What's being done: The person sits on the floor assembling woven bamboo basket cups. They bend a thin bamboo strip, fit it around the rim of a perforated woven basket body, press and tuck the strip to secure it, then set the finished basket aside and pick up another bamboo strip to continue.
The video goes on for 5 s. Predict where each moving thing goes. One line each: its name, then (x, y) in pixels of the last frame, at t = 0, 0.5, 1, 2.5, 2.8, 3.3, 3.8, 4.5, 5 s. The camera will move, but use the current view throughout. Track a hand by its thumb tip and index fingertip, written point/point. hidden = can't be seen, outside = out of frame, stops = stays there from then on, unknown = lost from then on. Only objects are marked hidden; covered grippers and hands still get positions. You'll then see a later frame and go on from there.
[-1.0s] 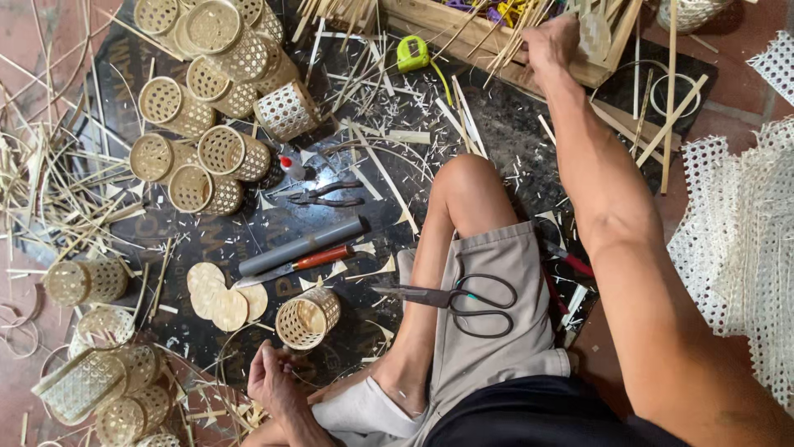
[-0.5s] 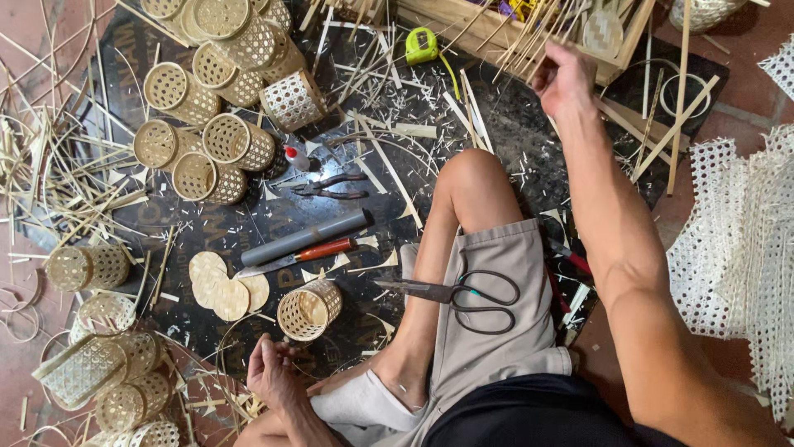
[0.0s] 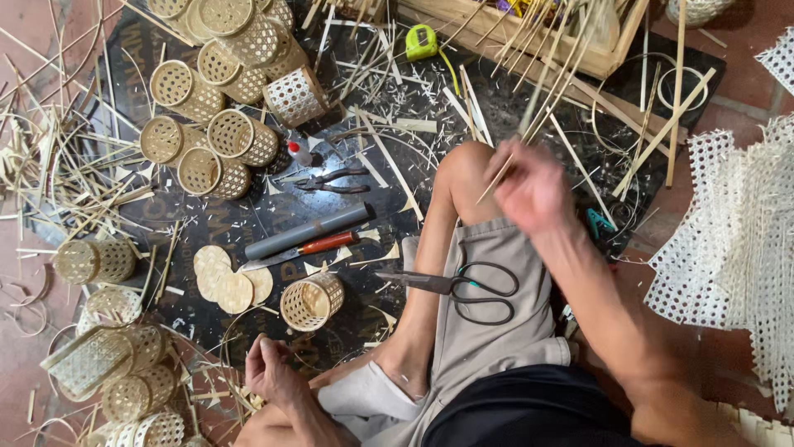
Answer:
bunch of long thin bamboo strips: (541, 106) (498, 171) (295, 154) (272, 178) (266, 195) (312, 203) (308, 194) (317, 190) (301, 186)
single brownish bamboo strip: (602, 102) (602, 102) (602, 102) (602, 102) (602, 102) (554, 105) (278, 223) (287, 210) (256, 211)
left hand: (263, 341)/(262, 334) (429, 301)/(425, 268) (363, 270)/(358, 253) (360, 255)/(362, 245) (350, 251)/(354, 242) (332, 216)/(340, 209) (325, 209)/(327, 201) (351, 232)/(342, 222) (347, 235)/(341, 227)
right hand: (521, 145)/(516, 147) (417, 319)/(407, 305) (368, 309)/(376, 293) (406, 287)/(406, 282) (622, 122)/(617, 128) (617, 132)/(626, 126) (359, 226)/(352, 220) (359, 237)/(345, 240) (351, 245)/(351, 243)

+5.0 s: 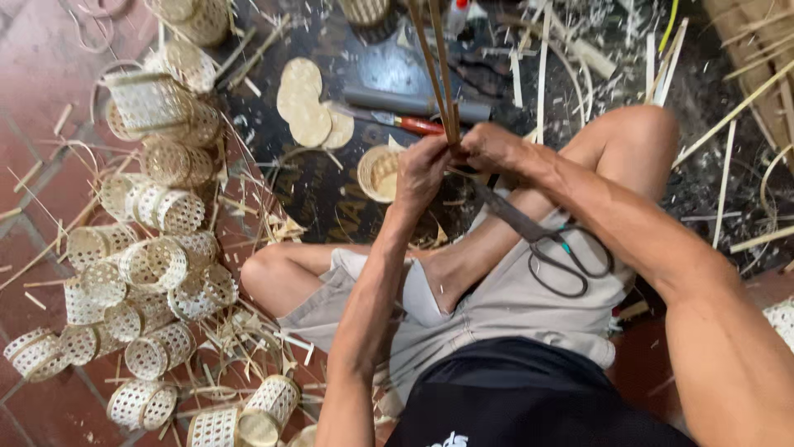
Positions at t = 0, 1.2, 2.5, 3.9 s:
bunch of long thin bamboo strips: (440, 68) (432, 121) (433, 94) (419, 58)
single brownish bamboo strip: (428, 62) (491, 208) (403, 98) (411, 56)
left hand: (454, 150)/(455, 138) (450, 164)/(459, 163) (446, 130)/(450, 120) (445, 150)/(448, 137)
right hand: (446, 163)/(447, 160) (486, 217)/(483, 221) (447, 178)/(441, 171) (428, 170)/(421, 167)

